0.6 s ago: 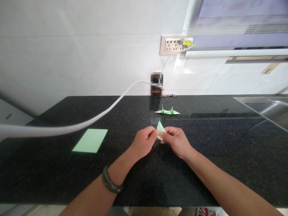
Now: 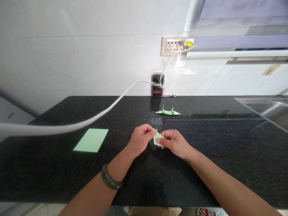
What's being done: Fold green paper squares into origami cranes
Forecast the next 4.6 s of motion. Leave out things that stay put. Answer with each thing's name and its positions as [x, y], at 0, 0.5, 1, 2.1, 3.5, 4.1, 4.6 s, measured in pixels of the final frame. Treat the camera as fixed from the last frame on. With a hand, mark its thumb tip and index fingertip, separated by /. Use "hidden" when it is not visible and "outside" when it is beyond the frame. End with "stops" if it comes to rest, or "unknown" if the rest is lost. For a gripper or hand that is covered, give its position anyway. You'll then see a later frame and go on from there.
partly folded green origami paper: [158, 138] [158, 140] [160, 132] [161, 136] [161, 139] [159, 136] [158, 136]
left hand: [156, 129]/[153, 136] [157, 130]/[154, 136] [161, 135]/[157, 145] [164, 138]/[163, 138] [159, 131]/[160, 136] [159, 133]/[159, 134] [159, 131]/[159, 133]
right hand: [157, 140]/[159, 145] [157, 142]/[160, 147] [159, 135]/[160, 139] [161, 134]/[161, 135] [164, 134]/[161, 134] [161, 133]/[161, 135] [162, 134]/[161, 136]

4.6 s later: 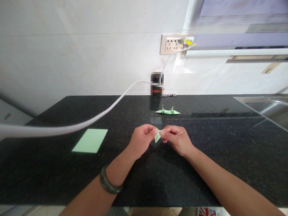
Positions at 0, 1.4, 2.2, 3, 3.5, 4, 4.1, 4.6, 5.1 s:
left hand: [159, 131]/[159, 133] [159, 134]/[157, 138] [153, 125]/[155, 133] [159, 133]/[158, 131] [159, 132]/[157, 131] [157, 129]/[159, 131] [158, 130]/[159, 133] [159, 133]/[158, 130] [159, 133]/[159, 134]
right hand: [162, 134]/[161, 136] [161, 133]/[161, 139] [159, 139]/[155, 135] [161, 133]/[159, 132] [162, 133]/[160, 130] [163, 134]/[161, 135] [163, 134]/[160, 135] [161, 133]/[159, 133] [161, 134]/[161, 136]

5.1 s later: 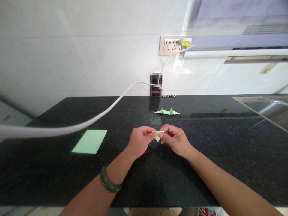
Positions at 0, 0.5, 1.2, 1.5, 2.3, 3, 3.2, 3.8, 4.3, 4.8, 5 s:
partly folded green origami paper: [159, 136] [158, 136] [159, 135] [159, 133] [159, 132] [156, 132] [159, 130] [159, 130] [162, 128] [157, 127] [156, 131]
left hand: [158, 133]/[158, 134] [157, 132]/[158, 133] [161, 136]/[160, 139] [162, 137]/[162, 141] [160, 135]/[159, 138] [156, 131]/[156, 130] [158, 132]/[156, 131] [158, 134]/[155, 132] [161, 134]/[162, 131] [157, 132]/[160, 135] [154, 133]/[156, 139]
right hand: [160, 134]/[160, 137] [160, 133]/[159, 137] [162, 132]/[165, 137] [160, 131]/[161, 135] [162, 130]/[162, 134] [159, 135]/[157, 132] [160, 136]/[159, 129] [160, 134]/[162, 130] [162, 132]/[164, 132] [162, 134]/[159, 126] [161, 134]/[159, 122]

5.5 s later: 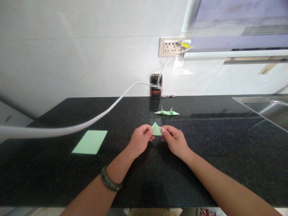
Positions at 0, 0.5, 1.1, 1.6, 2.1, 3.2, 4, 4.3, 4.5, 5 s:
partly folded green origami paper: [156, 130] [156, 130] [156, 128] [156, 128] [158, 129] [156, 132] [156, 135] stops
right hand: [162, 130]/[159, 133] [163, 130]/[163, 125] [163, 132]/[158, 125] [163, 132]/[159, 125] [163, 131]/[161, 128] [161, 133]/[159, 135] [159, 134]/[160, 128] [160, 135]/[157, 130] [160, 134]/[157, 131] [160, 134]/[157, 135]

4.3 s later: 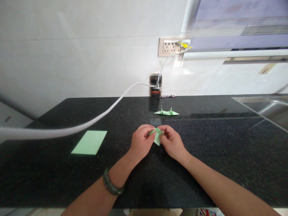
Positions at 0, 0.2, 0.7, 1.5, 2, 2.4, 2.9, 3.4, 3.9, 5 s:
partly folded green origami paper: [157, 135] [158, 136] [156, 136] [160, 134] [162, 135] [163, 133] [163, 133] [161, 134] [162, 135] [154, 132]
right hand: [160, 135]/[157, 131] [160, 134]/[157, 131] [160, 135]/[157, 136] [161, 132]/[163, 136] [161, 132]/[163, 136] [161, 131]/[163, 135] [161, 131]/[161, 133] [161, 132]/[162, 135] [162, 133]/[163, 137] [162, 129]/[160, 130]

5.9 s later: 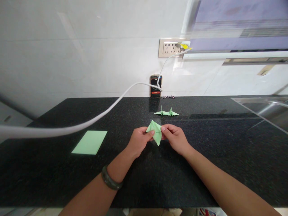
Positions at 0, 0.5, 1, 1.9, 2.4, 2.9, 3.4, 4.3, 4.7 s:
partly folded green origami paper: [155, 131] [155, 131] [156, 132] [156, 134] [156, 134] [156, 135] [156, 135] [157, 139] [151, 131]
left hand: [155, 131]/[157, 131] [155, 131]/[156, 132] [156, 132]/[157, 131] [154, 129]/[154, 132] [155, 130]/[155, 131] [154, 129]/[155, 132] [147, 124]/[155, 128] [154, 131]/[155, 132] [152, 129]/[150, 125]
right hand: [162, 129]/[159, 132] [159, 130]/[159, 135] [159, 130]/[158, 132] [158, 130]/[160, 133] [157, 133]/[161, 138] [157, 133]/[161, 140] [158, 132]/[162, 139] [157, 136]/[162, 141] [163, 126]/[159, 128]

